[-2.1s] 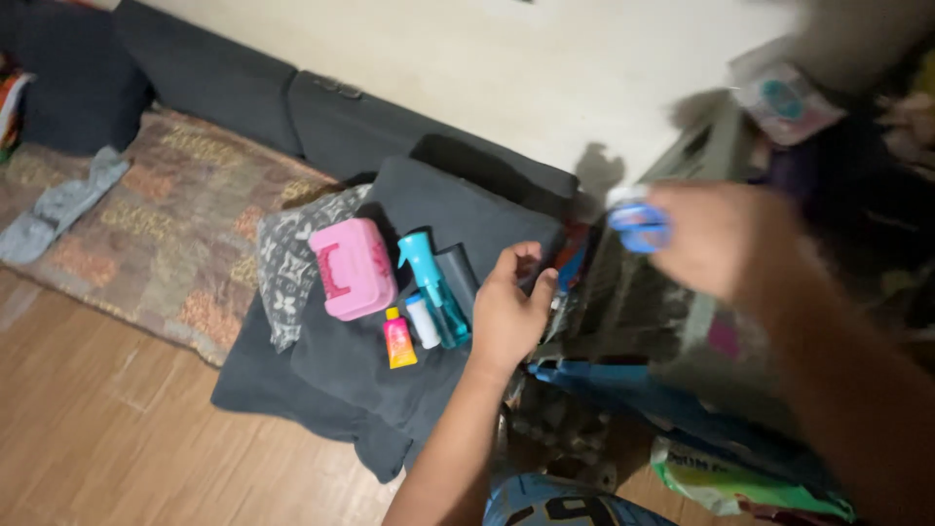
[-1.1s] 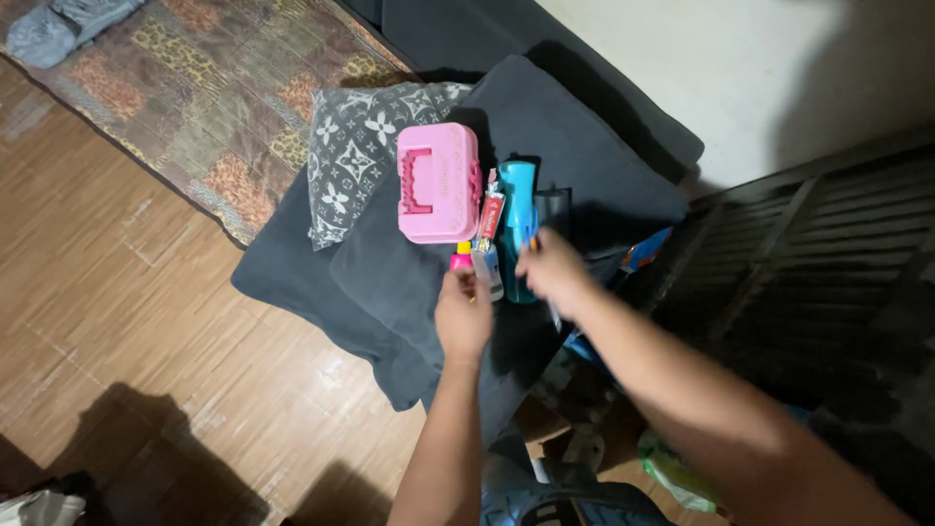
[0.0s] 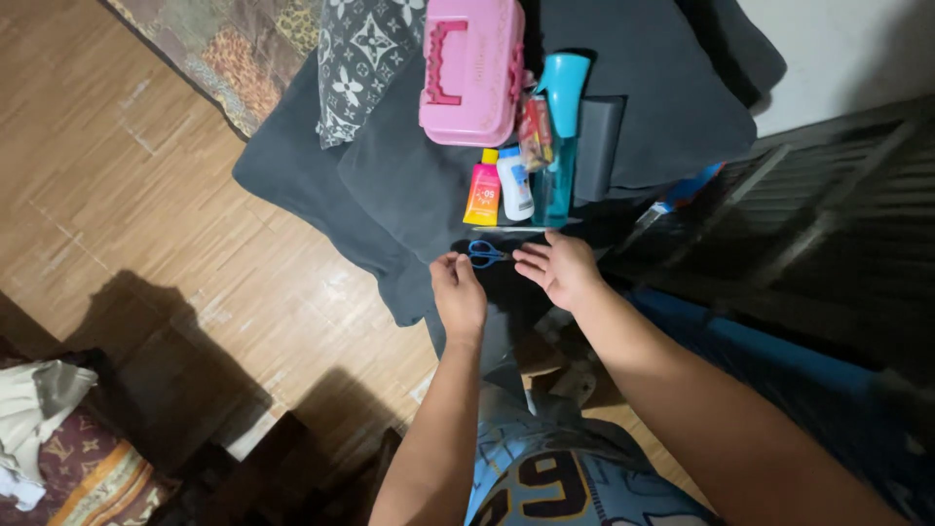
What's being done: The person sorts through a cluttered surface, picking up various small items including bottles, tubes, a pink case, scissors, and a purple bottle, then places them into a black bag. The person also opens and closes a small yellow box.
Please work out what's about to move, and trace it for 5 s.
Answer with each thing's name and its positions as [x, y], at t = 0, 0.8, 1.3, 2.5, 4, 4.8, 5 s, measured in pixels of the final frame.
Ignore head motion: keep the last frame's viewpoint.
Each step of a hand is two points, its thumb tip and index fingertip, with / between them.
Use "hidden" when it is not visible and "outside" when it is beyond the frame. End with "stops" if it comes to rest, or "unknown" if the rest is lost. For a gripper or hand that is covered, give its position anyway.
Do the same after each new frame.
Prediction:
left hand: [461, 256]/[457, 256] outside outside outside outside outside outside
right hand: [552, 228]/[539, 234] outside outside outside outside outside outside

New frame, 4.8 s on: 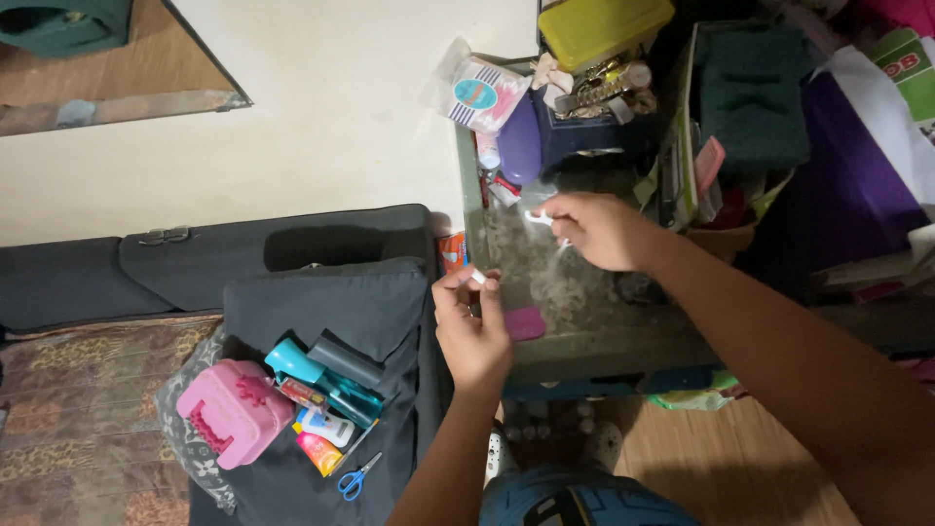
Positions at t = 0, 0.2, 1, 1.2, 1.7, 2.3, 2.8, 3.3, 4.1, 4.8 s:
white dental floss picks: [542, 221] [564, 214] [397, 279] [344, 365] [369, 433] [367, 438] [370, 445] stops
small white cap: [478, 278] [482, 282] [416, 353] hidden hidden hidden hidden hidden hidden hidden
teal crocheted pouch: [752, 99] [752, 99] [752, 99] [752, 99] [752, 99] [752, 99] [752, 99] [752, 99] [752, 99] [890, 8]
left hand: [491, 284]/[474, 274] [494, 285]/[479, 277] [402, 349]/[406, 340] [384, 416]/[389, 411] [373, 471]/[376, 459] [353, 457]/[352, 447] [335, 450]/[319, 443] [528, 312]/[502, 277] [756, 175]/[724, 145] [795, 166]/[737, 114]
right hand: [554, 227]/[542, 212] [569, 227]/[560, 225] [392, 300]/[383, 296] [336, 377]/[339, 379] [357, 437]/[359, 436] [365, 429]/[358, 423] [351, 424]/[356, 419] [589, 315]/[601, 282] [862, 204]/[934, 128] [904, 199]/[932, 149]

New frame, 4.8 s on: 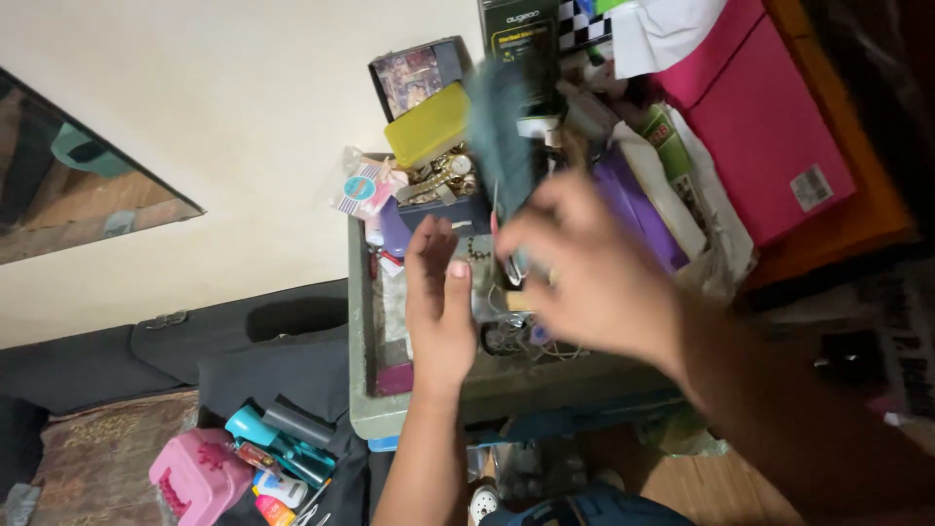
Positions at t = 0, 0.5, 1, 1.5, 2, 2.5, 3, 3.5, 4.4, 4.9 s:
teal crocheted pouch: [503, 139] [411, 307] [415, 299] [419, 313] [419, 313] [419, 313] [419, 313] [419, 313] [360, 300] [307, 286]
torn green cardboard box: [523, 219] [523, 219] [523, 219] [523, 219] [533, 211] [468, 268] [375, 305] [360, 290] [372, 294] [381, 296]
black sunglasses: hidden [528, 176] [528, 176] [530, 164] [616, 190] [587, 211] [492, 217] [462, 247] stops
black curved-frame glasses: hidden hidden hidden hidden [537, 175] [484, 228] [379, 265] [364, 256] [386, 257] [397, 257]
flat pink comb: [500, 237] [500, 237] [500, 237] [500, 237] [481, 220] [394, 280] [316, 333] [313, 321] hidden hidden
left hand: [461, 263]/[429, 224] [399, 301]/[398, 275] [409, 298]/[402, 288] [511, 274]/[467, 237] [487, 247]/[490, 239] [392, 316]/[393, 296] [320, 365]/[320, 346] [312, 354]/[310, 330] [367, 317]/[323, 277] [322, 313]/[261, 284]
right hand: [526, 287]/[510, 252] [484, 325]/[482, 291] [549, 261]/[563, 255] [542, 195]/[564, 143] [642, 182]/[610, 184] [606, 211]/[588, 196] [515, 259]/[519, 207] [452, 314]/[460, 247] [408, 289]/[402, 242] [406, 281]/[417, 261]

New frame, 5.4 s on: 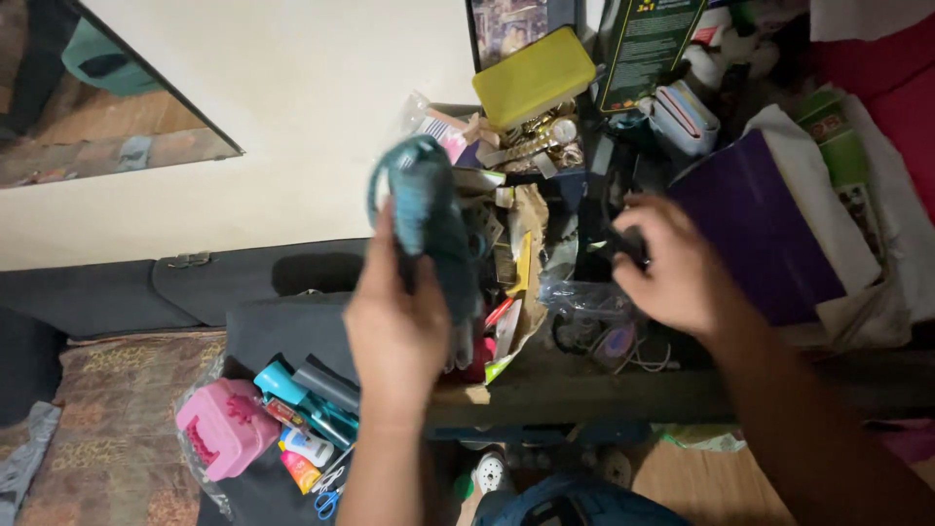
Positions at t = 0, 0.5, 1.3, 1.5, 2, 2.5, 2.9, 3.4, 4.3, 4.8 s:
teal crocheted pouch: [428, 226] [415, 187] [340, 230] [394, 237] [389, 241] [490, 240] [461, 258] [445, 247] [437, 247] [459, 249]
large light-blue scissors: hidden hidden [630, 240] [719, 235] [612, 213] [634, 217] [632, 256] [620, 268] stops
left hand: [424, 267]/[383, 200] [420, 232]/[353, 164] [366, 263]/[284, 215] [411, 291]/[361, 220] [379, 289]/[347, 213] [453, 321]/[435, 235] [430, 301]/[423, 236] [437, 279]/[421, 214] [433, 272]/[424, 201] [459, 263]/[424, 210]
right hand: [620, 256]/[626, 222] [510, 251]/[500, 230] [650, 300]/[685, 279] [720, 274]/[700, 290] [643, 258]/[622, 269] [625, 256]/[631, 251] [612, 263]/[623, 242] [492, 335]/[496, 292] [497, 333]/[503, 315] [561, 242]/[577, 211]

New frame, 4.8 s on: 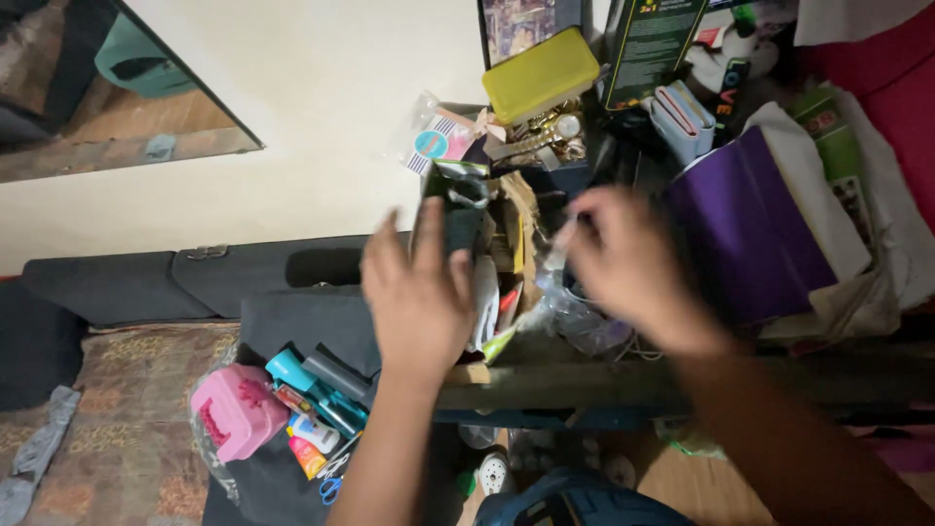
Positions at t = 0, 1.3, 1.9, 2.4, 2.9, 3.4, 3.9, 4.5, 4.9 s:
teal crocheted pouch: [457, 231] [438, 260] [438, 260] [438, 260] [438, 260] [438, 260] [438, 260] [422, 262] [434, 259]
torn green cardboard box: [482, 266] [482, 266] [482, 266] [482, 266] [482, 266] [474, 265] [470, 261] [449, 254] [461, 250]
black sunglasses: [589, 227] [589, 227] [589, 227] [589, 227] [595, 204] [586, 225] [504, 256] [476, 243] [495, 247]
black curved-frame glasses: hidden [458, 220] [466, 238] [454, 242] [454, 242] [454, 242] [454, 242] [426, 232] [441, 227]
left hand: [461, 252]/[428, 200] [438, 316]/[400, 267] [498, 313]/[454, 278] [483, 319]/[432, 271] [466, 326]/[404, 285] [439, 326]/[412, 293] [426, 324]/[415, 286] [395, 322]/[400, 293] [386, 313]/[403, 292]
right hand: [562, 236]/[580, 207] [425, 271]/[453, 256] [503, 288]/[509, 276] [574, 220]/[581, 186] [589, 226]/[603, 177] [560, 252]/[602, 240] [495, 254]/[539, 262] [596, 192]/[607, 156] [614, 191]/[606, 148]

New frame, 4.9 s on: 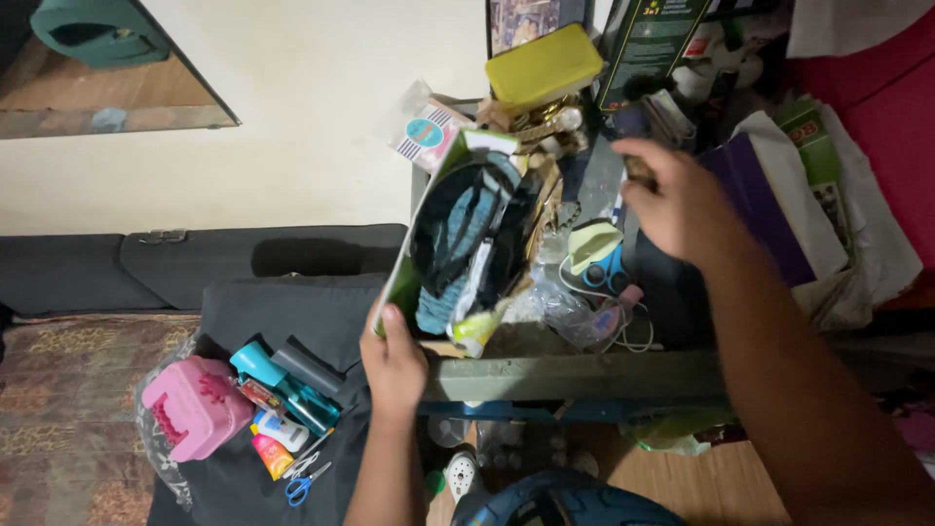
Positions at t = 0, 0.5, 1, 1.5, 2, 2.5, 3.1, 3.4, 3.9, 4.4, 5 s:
teal crocheted pouch: [456, 248] [503, 276] [527, 246] [510, 263] [510, 263] [510, 263] [452, 273] [250, 364] [195, 498] [275, 523] [467, 520]
torn green cardboard box: [470, 244] [531, 276] [549, 247] [546, 255] [546, 260] [523, 262] [503, 253] [294, 325] [215, 458] [321, 476] [542, 479]
black sunglasses: [510, 241] [545, 313] [567, 279] [537, 293] [537, 293] [537, 293] hidden hidden hidden hidden hidden
black curved-frame glasses: [451, 219] [528, 243] [542, 220] [525, 228] [525, 228] [525, 228] [509, 210] [301, 274] [221, 411] [318, 423] [540, 419]
brown bottle with blue label: [636, 153] [684, 228] [678, 249] [666, 322] [678, 331] [558, 279] [539, 267] [311, 340] [225, 475] [344, 512] outside
left hand: [391, 306]/[405, 285] [429, 249]/[447, 251] [451, 237]/[466, 232] [466, 324]/[427, 291] [513, 351]/[446, 272] [497, 332]/[465, 295] [458, 345]/[414, 323] [272, 435]/[221, 432] outside outside outside
right hand: [623, 193]/[616, 151] [685, 257]/[719, 207] [674, 311]/[678, 282] [687, 345]/[696, 299] [708, 352]/[698, 305] [574, 300]/[550, 257] [572, 308]/[582, 189] [406, 354]/[367, 222] [312, 456]/[260, 348] [423, 497]/[379, 371] [623, 521]/[641, 379]

